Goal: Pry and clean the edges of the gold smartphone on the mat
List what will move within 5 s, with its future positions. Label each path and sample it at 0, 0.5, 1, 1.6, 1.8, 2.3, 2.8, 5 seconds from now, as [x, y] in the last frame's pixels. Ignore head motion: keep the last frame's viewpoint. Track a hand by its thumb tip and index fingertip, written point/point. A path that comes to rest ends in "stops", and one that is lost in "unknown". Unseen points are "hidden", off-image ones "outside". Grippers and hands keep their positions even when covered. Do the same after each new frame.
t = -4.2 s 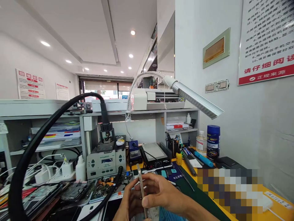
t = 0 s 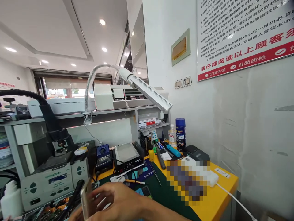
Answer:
gold smartphone: [86, 201] [85, 203] outside outside outside [88, 207] [92, 208] [90, 217]
right hand: outside/[83, 210] outside/[81, 209] outside/[76, 213] outside/[73, 212] outside/[73, 210] [78, 220]/[79, 202] [84, 214]/[81, 202] [150, 171]/[152, 169]

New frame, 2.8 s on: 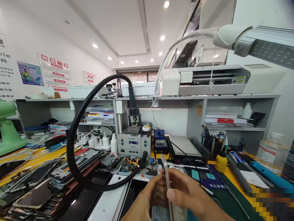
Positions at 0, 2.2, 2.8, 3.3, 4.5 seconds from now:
gold smartphone: [168, 186] [167, 194] [165, 196] [167, 197] [234, 185]
left hand: outside/[171, 175] outside/[170, 183] stops
right hand: [169, 191]/[156, 173] [222, 184]/[225, 183] [216, 187]/[224, 194] [194, 166]/[194, 169] [216, 180]/[227, 183]

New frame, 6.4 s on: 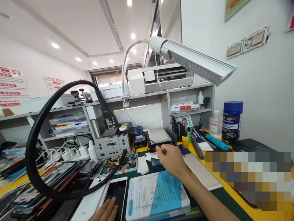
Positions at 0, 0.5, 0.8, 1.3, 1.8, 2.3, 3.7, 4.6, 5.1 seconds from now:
gold smartphone with white front: hidden hidden hidden [143, 174] [142, 178] [134, 179] [129, 180] [129, 184] [129, 184]
gold-handled precision knife: [157, 161] [157, 161] [157, 161] [157, 161] [157, 161] [157, 161] [157, 161] [165, 161] [167, 157]
right hand: [157, 146]/[165, 158] [161, 146]/[168, 157] [156, 145]/[152, 155] [156, 179]/[160, 179] [148, 183]/[149, 184] [142, 173]/[149, 185] [147, 167]/[142, 174] [174, 159]/[171, 158] [175, 159]/[174, 157]

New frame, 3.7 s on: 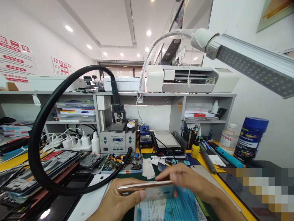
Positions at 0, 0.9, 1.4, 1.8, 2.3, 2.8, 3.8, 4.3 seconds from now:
gold-handled precision knife: [168, 165] [174, 168] [177, 164] [200, 142] [176, 157] [174, 157] [179, 162] [180, 162]
left hand: [147, 192]/[151, 185] [147, 194]/[151, 192] [146, 193]/[151, 192] [146, 193]/[150, 196] [146, 194]/[150, 193] stops
right hand: [169, 177]/[158, 183] [184, 169]/[181, 167] [187, 169]/[186, 167] [188, 142]/[190, 146] [169, 158]/[166, 163] [166, 161]/[164, 169] [158, 172]/[162, 186] [159, 172]/[163, 187]

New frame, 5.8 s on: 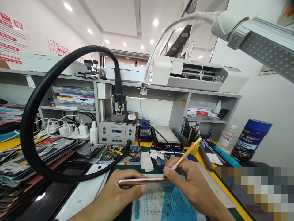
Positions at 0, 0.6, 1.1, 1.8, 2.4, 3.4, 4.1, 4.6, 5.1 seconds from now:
gold-handled precision knife: [184, 157] [185, 156] [186, 156] [187, 155] [179, 161] [179, 162] [181, 162] stops
right hand: [164, 165]/[167, 178] [165, 164]/[167, 176] [167, 165]/[169, 177] [166, 164]/[167, 176] [156, 168]/[157, 179] [157, 168]/[159, 181] [159, 168]/[161, 181] stops

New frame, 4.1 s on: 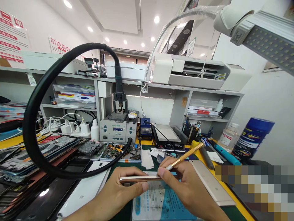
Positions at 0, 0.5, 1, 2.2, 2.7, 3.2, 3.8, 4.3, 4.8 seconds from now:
left hand: [150, 184]/[151, 186] [150, 183]/[151, 186] [150, 183]/[151, 185] [150, 183]/[151, 184] [150, 184]/[151, 185] [150, 183]/[152, 184] [149, 182]/[146, 189] stops

